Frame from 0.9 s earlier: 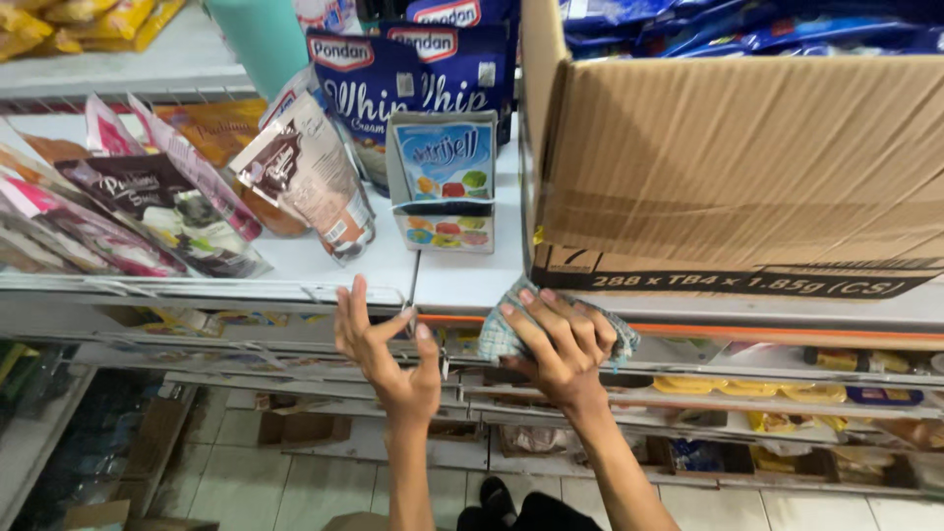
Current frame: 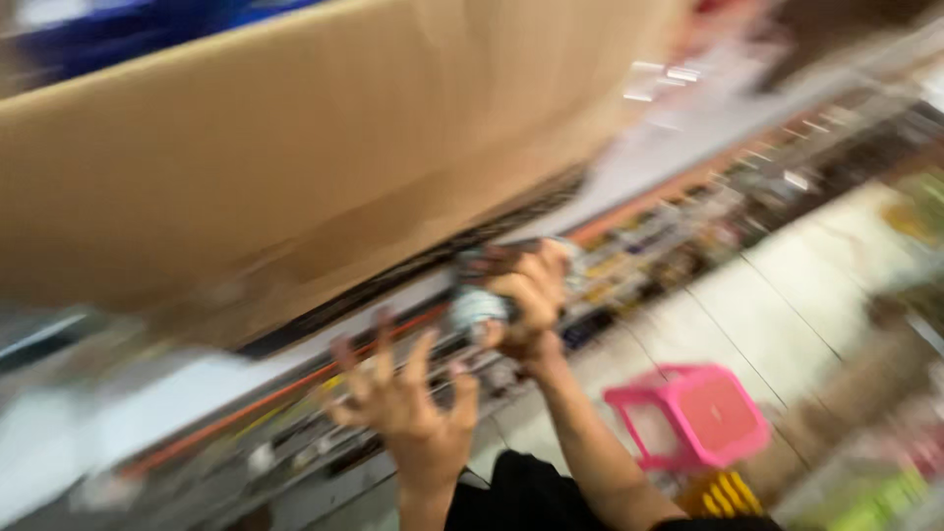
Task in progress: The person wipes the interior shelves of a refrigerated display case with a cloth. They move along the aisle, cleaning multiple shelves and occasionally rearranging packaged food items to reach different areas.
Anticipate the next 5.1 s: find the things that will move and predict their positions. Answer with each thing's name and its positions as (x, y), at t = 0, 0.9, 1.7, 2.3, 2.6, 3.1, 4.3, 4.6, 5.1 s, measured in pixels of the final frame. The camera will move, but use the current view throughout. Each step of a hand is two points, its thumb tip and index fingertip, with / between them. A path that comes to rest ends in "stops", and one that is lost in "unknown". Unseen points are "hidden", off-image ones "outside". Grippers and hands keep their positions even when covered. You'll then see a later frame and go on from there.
blue-gray checkered cloth: (504, 286) (714, 172) (745, 198) (699, 216) (739, 202) (681, 231) (649, 252) (681, 233) (602, 259)
left hand: (455, 361)/(430, 334) (701, 269)/(688, 232) (659, 289)/(646, 253) (597, 283)/(600, 280) (604, 287)/(605, 285) (608, 287)/(610, 283) (607, 285)/(609, 283) (605, 284)/(605, 282) (613, 287)/(615, 286)
right hand: (476, 317)/(492, 287) (698, 186)/(689, 172) (749, 197)/(781, 181) (696, 229)/(725, 199) (737, 209)/(760, 190) (687, 234)/(702, 219) (656, 251)/(671, 237) (683, 229)/(697, 220) (611, 269)/(621, 254)

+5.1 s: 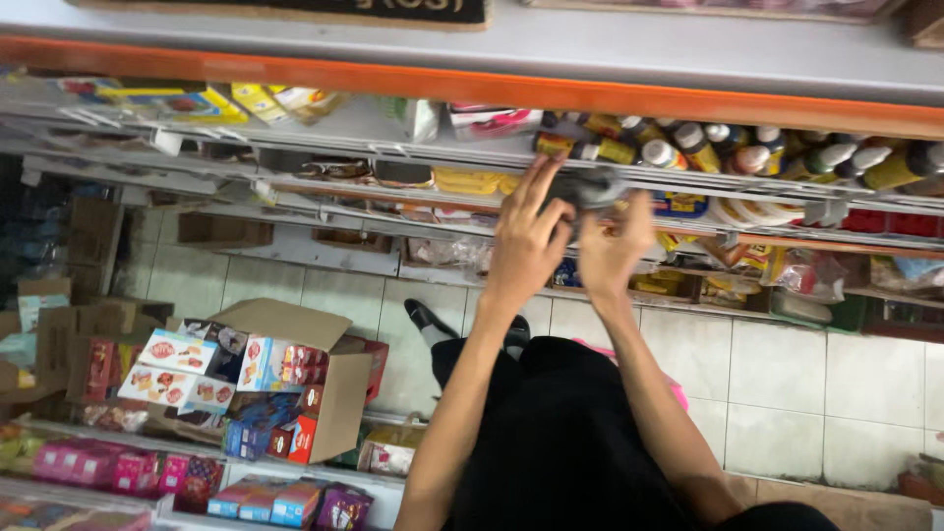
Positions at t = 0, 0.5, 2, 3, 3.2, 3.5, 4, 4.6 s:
blue-gray checkered cloth: (588, 189) (610, 187) (262, 166) (173, 156) (245, 162) (238, 160) (280, 160) (267, 162)
left hand: (564, 221)/(564, 220) (559, 220)/(564, 216) (291, 176)/(261, 171) (186, 149)/(163, 164) (267, 158)/(250, 172) (259, 157)/(241, 168) (312, 166)/(286, 167) (299, 169)/(269, 179)
right hand: (592, 207)/(611, 197) (612, 207)/(654, 179) (317, 183)/(308, 145) (374, 171)/(354, 140) (379, 169)/(358, 136) (387, 174)/(363, 141) (385, 168)/(364, 135) (377, 177)/(359, 141)

